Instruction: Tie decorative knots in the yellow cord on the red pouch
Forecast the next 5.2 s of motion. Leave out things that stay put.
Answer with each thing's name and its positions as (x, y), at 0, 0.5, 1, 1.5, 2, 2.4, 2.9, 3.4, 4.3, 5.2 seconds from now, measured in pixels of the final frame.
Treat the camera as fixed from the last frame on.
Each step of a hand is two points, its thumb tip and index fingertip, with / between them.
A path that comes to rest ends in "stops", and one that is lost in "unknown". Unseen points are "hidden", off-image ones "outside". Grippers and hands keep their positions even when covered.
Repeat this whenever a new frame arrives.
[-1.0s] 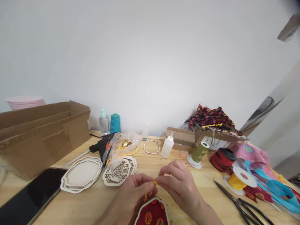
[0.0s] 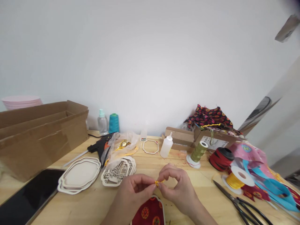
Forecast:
right hand: (159, 182)/(158, 185) (157, 183)/(158, 187) (156, 183)/(158, 184) (158, 183)/(160, 185) (159, 185)/(160, 186) (160, 184)/(162, 185) (161, 186)/(161, 185) (160, 186)/(158, 187) (162, 191)/(161, 190) (160, 193)/(159, 193)

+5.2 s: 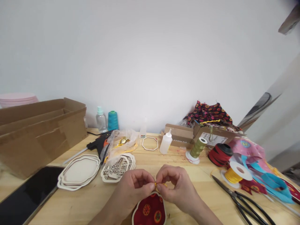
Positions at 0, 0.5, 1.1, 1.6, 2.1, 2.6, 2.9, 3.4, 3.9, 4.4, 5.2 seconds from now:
left hand: (157, 185)/(153, 187) (157, 183)/(153, 186) (160, 185)/(155, 186) (159, 182)/(157, 184) (158, 181)/(156, 185) (156, 178)/(154, 182) (153, 176)/(153, 180) (155, 177)/(152, 180) (151, 183)/(154, 186) (155, 184)/(155, 187) (155, 181)/(153, 185)
right hand: (159, 188)/(158, 188) (161, 186)/(157, 188) (159, 185)/(159, 185) (157, 184)/(159, 184) (156, 181)/(158, 182) (159, 170)/(155, 176) (157, 176)/(154, 177) (159, 173)/(158, 171) (160, 180)/(156, 181) (159, 182)/(161, 186) (154, 182)/(157, 183)

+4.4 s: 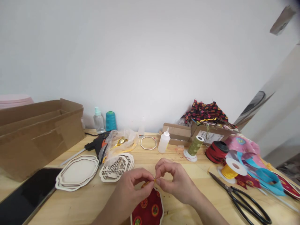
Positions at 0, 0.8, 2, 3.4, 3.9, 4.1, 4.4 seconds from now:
red patterned pouch with yellow cord: (148, 208) (148, 207) (149, 198) hidden (146, 192) (144, 195) (143, 193)
black scissors: (232, 193) (232, 193) (232, 193) (232, 193) (247, 203) (218, 197) (175, 188)
left hand: (154, 181)/(154, 185) (154, 179)/(151, 183) (153, 170)/(152, 173) unknown
right hand: (158, 180)/(159, 183) (153, 180)/(155, 181) (151, 171)/(153, 172) (230, 186)/(220, 178) (243, 212)/(239, 194) unknown

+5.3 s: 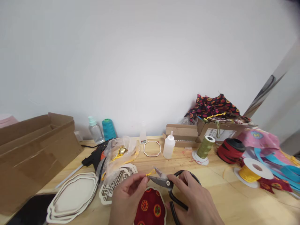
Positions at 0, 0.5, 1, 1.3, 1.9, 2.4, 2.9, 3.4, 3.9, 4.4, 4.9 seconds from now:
black scissors: (172, 187) (171, 188) (170, 188) (170, 189) (170, 188) (170, 188) (170, 188) (170, 189) (171, 188) (171, 189) (175, 199)
right hand: (176, 201)/(166, 178) (172, 204)/(165, 180) (171, 206)/(164, 180) (170, 206)/(164, 181) (172, 206)/(164, 181) (173, 205)/(164, 181) (173, 206)/(164, 183) (172, 208)/(163, 183) (171, 207)/(164, 181) (173, 206)/(164, 182) (170, 216)/(163, 200)

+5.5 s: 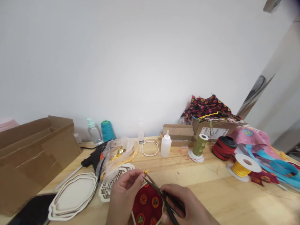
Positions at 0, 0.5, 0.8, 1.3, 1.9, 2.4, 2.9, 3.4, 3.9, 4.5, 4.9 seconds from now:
red patterned pouch with yellow cord: (148, 205) (148, 206) (147, 205) (148, 205) (152, 210) (156, 212) (157, 214) (154, 215) (153, 216) (153, 223) (151, 223)
black scissors: (165, 197) (166, 197) (167, 198) (176, 191) (191, 185) stops
left hand: (146, 174)/(143, 173) (146, 174)/(143, 174) (146, 175)/(144, 175) (144, 172)/(143, 174) (147, 176)/(144, 176) (151, 181)/(152, 182) (154, 184)/(155, 184) (156, 184)/(156, 183) (155, 183)/(154, 185) (154, 185)/(153, 190) (153, 186)/(153, 187)
right hand: (165, 219)/(159, 208) (163, 221)/(157, 209) (163, 222)/(159, 208) (178, 205)/(169, 185) (168, 185)/(164, 175) (155, 178)/(154, 184) (157, 179)/(155, 185) (156, 181)/(157, 188) (157, 179)/(155, 184) (156, 184)/(152, 186) (154, 195)/(151, 189)

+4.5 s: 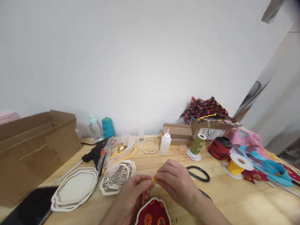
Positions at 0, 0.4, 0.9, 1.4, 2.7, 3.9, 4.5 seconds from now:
right hand: (157, 178)/(153, 180) (154, 188)/(152, 183) (157, 180)/(154, 184) (158, 179)/(156, 182) (158, 183)/(157, 184) (157, 182)/(156, 181) (157, 185)/(156, 185)

